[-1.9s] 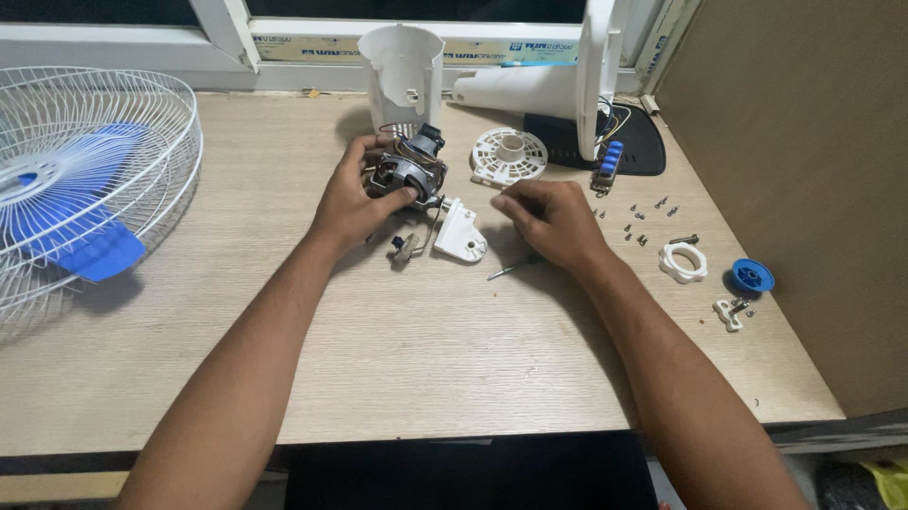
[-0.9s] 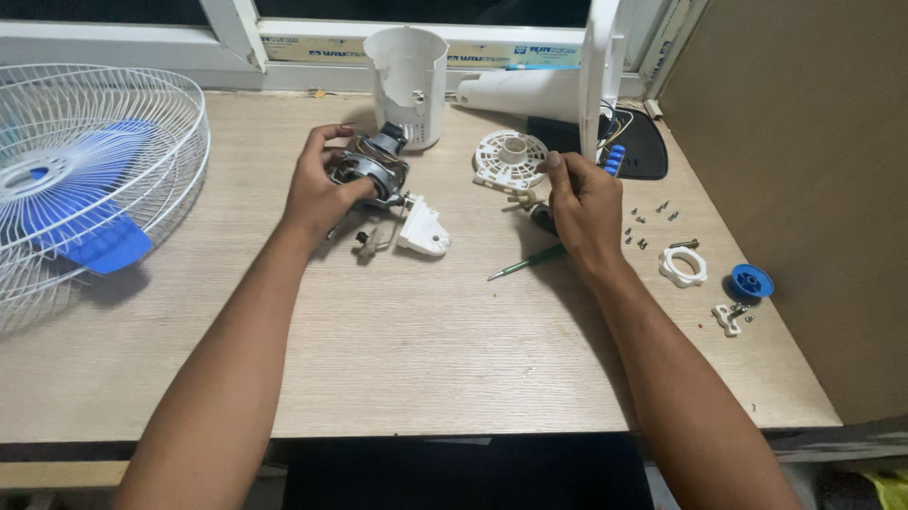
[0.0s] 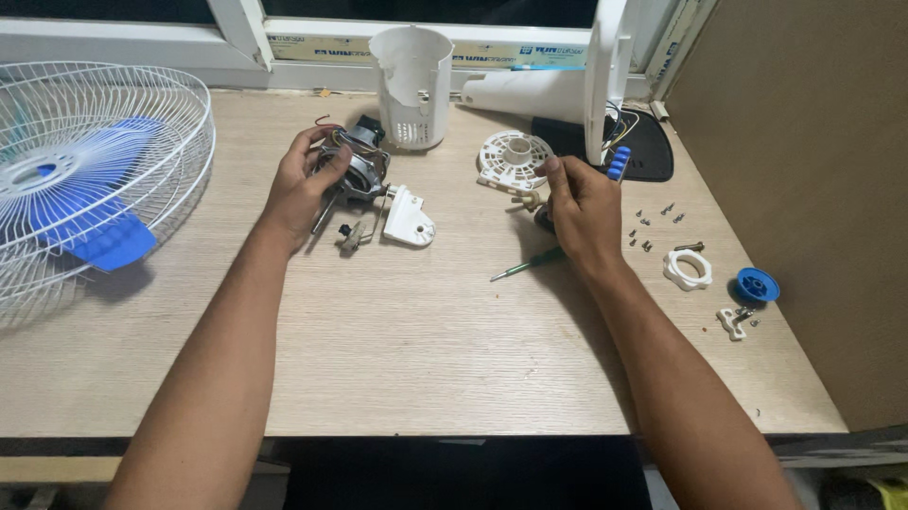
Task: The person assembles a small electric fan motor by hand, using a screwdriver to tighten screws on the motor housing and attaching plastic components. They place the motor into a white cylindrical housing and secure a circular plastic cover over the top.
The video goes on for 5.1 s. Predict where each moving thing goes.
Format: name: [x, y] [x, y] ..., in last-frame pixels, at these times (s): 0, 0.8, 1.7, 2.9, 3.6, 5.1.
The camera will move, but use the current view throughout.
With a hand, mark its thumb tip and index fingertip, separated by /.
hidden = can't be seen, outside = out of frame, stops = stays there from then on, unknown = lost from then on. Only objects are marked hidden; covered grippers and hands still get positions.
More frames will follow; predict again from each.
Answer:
metal fan motor with white bracket: [355, 166] [353, 144] [338, 122] [356, 128] [375, 137] outside
white cylindrical motor housing: [413, 88] [413, 88] [413, 88] [413, 88] [413, 88] [419, 130]
left hand: [348, 149]/[340, 127] [337, 131]/[335, 118] [270, 96]/[314, 111] [360, 111]/[343, 86] [377, 121]/[348, 89] [445, 173]/[369, 87]
right hand: [547, 158]/[537, 177] [518, 167]/[510, 176] [381, 233]/[358, 184] [361, 162]/[341, 143] [370, 84]/[369, 78] outside

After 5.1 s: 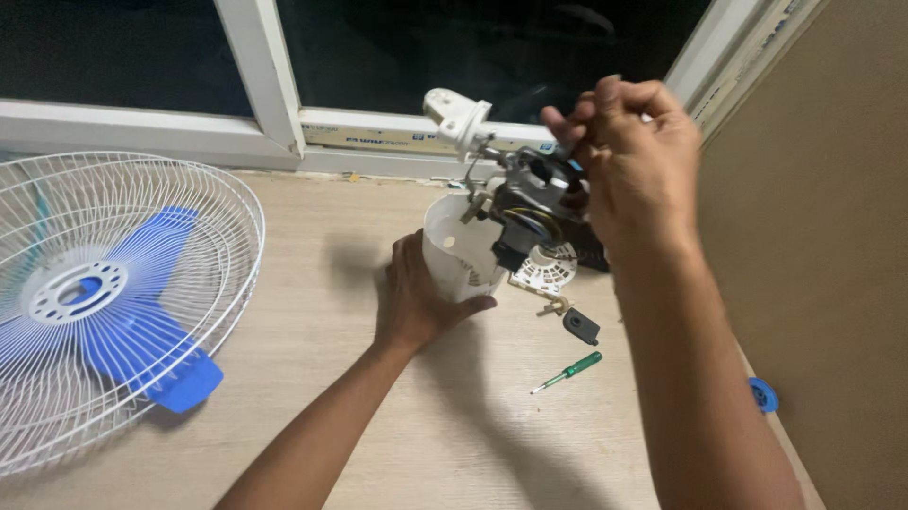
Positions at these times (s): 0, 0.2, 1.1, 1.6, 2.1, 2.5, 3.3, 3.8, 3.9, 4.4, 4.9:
metal fan motor with white bracket: [539, 203] [510, 200] [479, 220] [484, 218] [484, 192] [470, 198] [471, 203] [475, 208] [472, 208] [484, 213] [490, 216]
white cylindrical motor housing: [460, 249] [458, 253] [459, 261] [456, 258] [457, 256] [460, 259] [460, 259] [460, 259] [460, 259] [478, 263] [485, 266]
left hand: [493, 307]/[426, 227] [494, 308]/[428, 232] [496, 308]/[428, 227] [487, 305]/[420, 209] [444, 280]/[422, 212] [403, 254]/[385, 202] [391, 222]/[378, 204] [410, 232]/[421, 221] [413, 232]/[424, 215] [458, 261]/[428, 224] [463, 264]/[440, 217]
right hand: [609, 73]/[608, 98] [566, 85]/[570, 106] [505, 134]/[509, 144] [515, 129]/[522, 145] [542, 86]/[545, 106] [493, 110]/[513, 116] [498, 120]/[510, 132] [497, 125]/[504, 142] [493, 130]/[502, 147] [516, 138]/[525, 155] [530, 144]/[536, 163]

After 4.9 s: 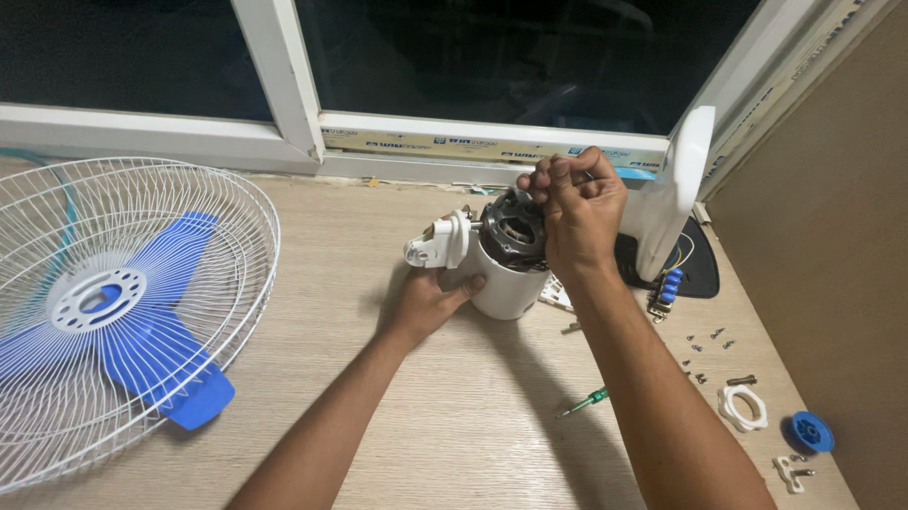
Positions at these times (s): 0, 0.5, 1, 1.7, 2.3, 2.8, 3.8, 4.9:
metal fan motor with white bracket: [514, 232] [530, 229] [548, 240] [545, 257] [545, 253] [541, 253] [548, 264] [522, 296]
white cylindrical motor housing: [506, 282] [520, 291] [523, 299] [529, 304] [532, 297] [532, 297] [545, 296] [527, 308]
left hand: [484, 281]/[460, 229] [493, 278]/[471, 225] [504, 289]/[496, 243] [510, 295]/[493, 239] [488, 250]/[486, 234] [491, 226]/[498, 220] [478, 231]/[497, 225] [508, 371]/[485, 260]
right hand: [558, 159]/[564, 178] [587, 155]/[591, 179] [611, 166]/[617, 191] [601, 195]/[605, 213] [597, 191]/[599, 208] [592, 192]/[600, 208] [588, 257]/[630, 222] [514, 381]/[544, 264]

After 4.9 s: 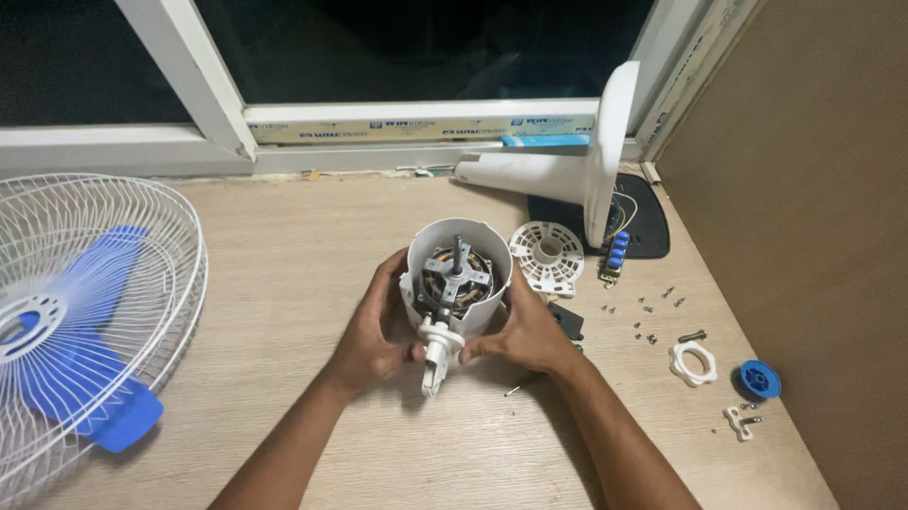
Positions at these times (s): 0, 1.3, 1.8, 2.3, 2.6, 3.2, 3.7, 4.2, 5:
white cylindrical motor housing: [458, 290] [457, 293] [459, 293] [455, 296] [455, 295] [438, 331] [432, 336] [437, 340] [435, 353]
round white slotted cover: [548, 255] [548, 255] [548, 255] [537, 258] [535, 219] [415, 288] [419, 291] [440, 292] [428, 294]
left hand: [442, 357]/[415, 246] [418, 316]/[415, 259] [393, 313]/[402, 251] [401, 301]/[410, 263] [395, 289]/[404, 267] [415, 335]/[418, 259] [401, 318]/[404, 264] [385, 328]/[407, 253] [415, 356]/[396, 238]
right hand: [456, 366]/[482, 243] [442, 358]/[484, 243] [542, 274]/[555, 237] [532, 278]/[543, 250] [546, 225]/[560, 211] [444, 291]/[460, 244] [459, 294]/[466, 230] [466, 389]/[549, 256] [478, 337]/[491, 256]

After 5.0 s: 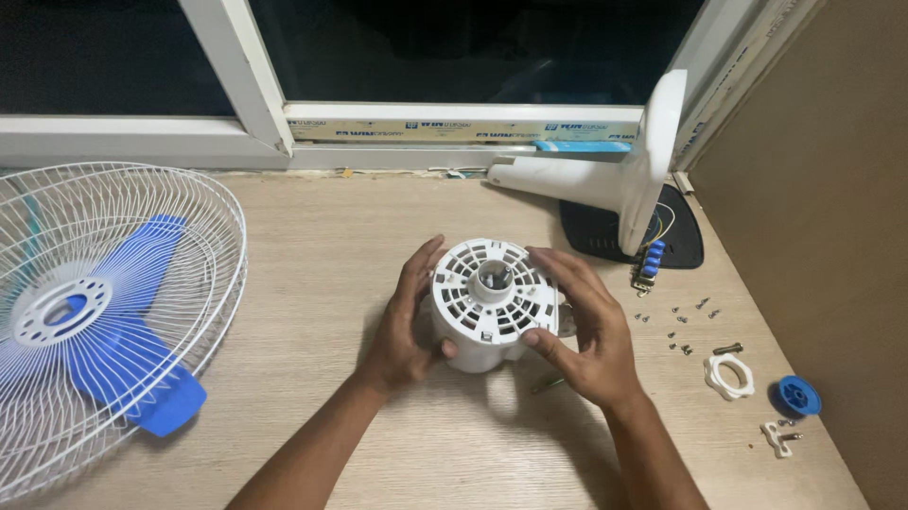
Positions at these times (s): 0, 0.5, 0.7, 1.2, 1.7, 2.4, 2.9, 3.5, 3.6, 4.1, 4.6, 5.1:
metal fan motor with white bracket: [492, 279] [481, 279] [481, 281] [481, 278] [479, 280] [480, 282] [495, 304] [487, 307] [485, 304] [492, 315] stops
white cylindrical motor housing: [480, 350] [479, 350] [480, 351] [479, 348] [484, 348] [477, 353] [482, 375] [481, 379] [479, 378] [483, 386] stops
round white slotted cover: [494, 290] [484, 286] [483, 287] [482, 285] [483, 287] [484, 290] [495, 312] [488, 314] [486, 312] [492, 321] stops
left hand: [460, 352]/[438, 234] [465, 345]/[445, 236] [461, 334]/[445, 240] [463, 326]/[441, 249] [483, 350]/[445, 248] [445, 319]/[440, 254] [447, 293]/[439, 254] [446, 289]/[453, 253] [447, 286]/[473, 265] [442, 301]/[471, 271] [456, 275]/[453, 301] [459, 274]/[472, 268]
right hand: [520, 337]/[534, 257] [499, 342]/[534, 256] [505, 346]/[536, 256] [509, 339]/[535, 255] [513, 363]/[533, 263] [530, 317]/[535, 261] [560, 295]/[529, 253] [558, 293]/[522, 254] [561, 293]/[546, 245] [552, 297]/[533, 277] [546, 294]/[530, 280] [545, 297]/[530, 275]

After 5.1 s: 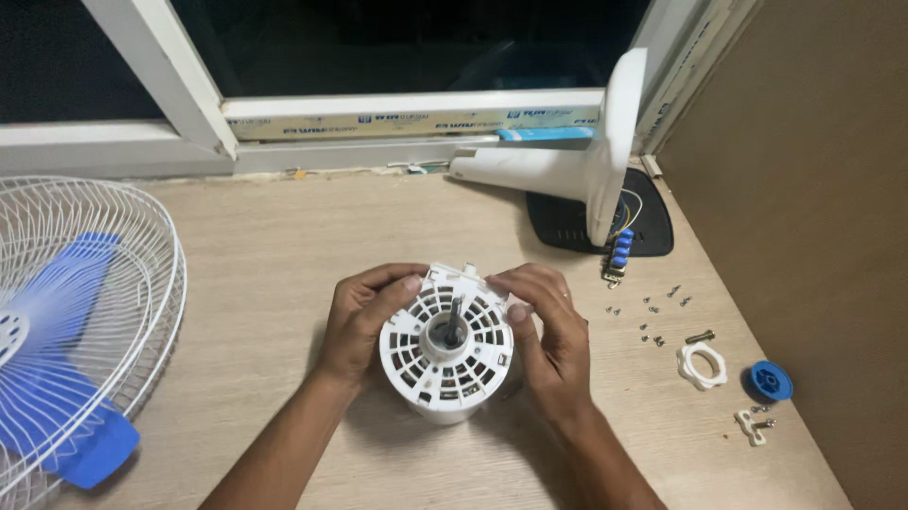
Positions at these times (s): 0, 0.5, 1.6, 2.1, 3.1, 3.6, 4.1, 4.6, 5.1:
metal fan motor with white bracket: [448, 331] [445, 344] [482, 325] [519, 296] [521, 291] [506, 302] [512, 323] [519, 333] [523, 326]
white cylindrical motor housing: [445, 412] [444, 425] [456, 409] [484, 378] [478, 376] [465, 378] [503, 311] [535, 255] [532, 250]
round white slotted cover: [447, 341] [443, 354] [477, 340] [507, 312] [513, 308] [502, 313] [517, 314] [521, 305] [521, 298]
left hand: [416, 284]/[432, 274] [412, 290]/[435, 310] [404, 324]/[420, 307] [454, 357]/[452, 345] [445, 355]/[455, 352] [447, 334]/[454, 355] [469, 340]/[478, 359] [456, 327]/[471, 293] [441, 318]/[458, 290]
right hand: [507, 306]/[491, 281] [498, 319]/[489, 293] [458, 426]/[470, 338] [505, 408]/[503, 352] [490, 369]/[477, 348] [472, 374]/[462, 358] [499, 380]/[472, 368] [526, 338]/[566, 282] [503, 302]/[532, 216]

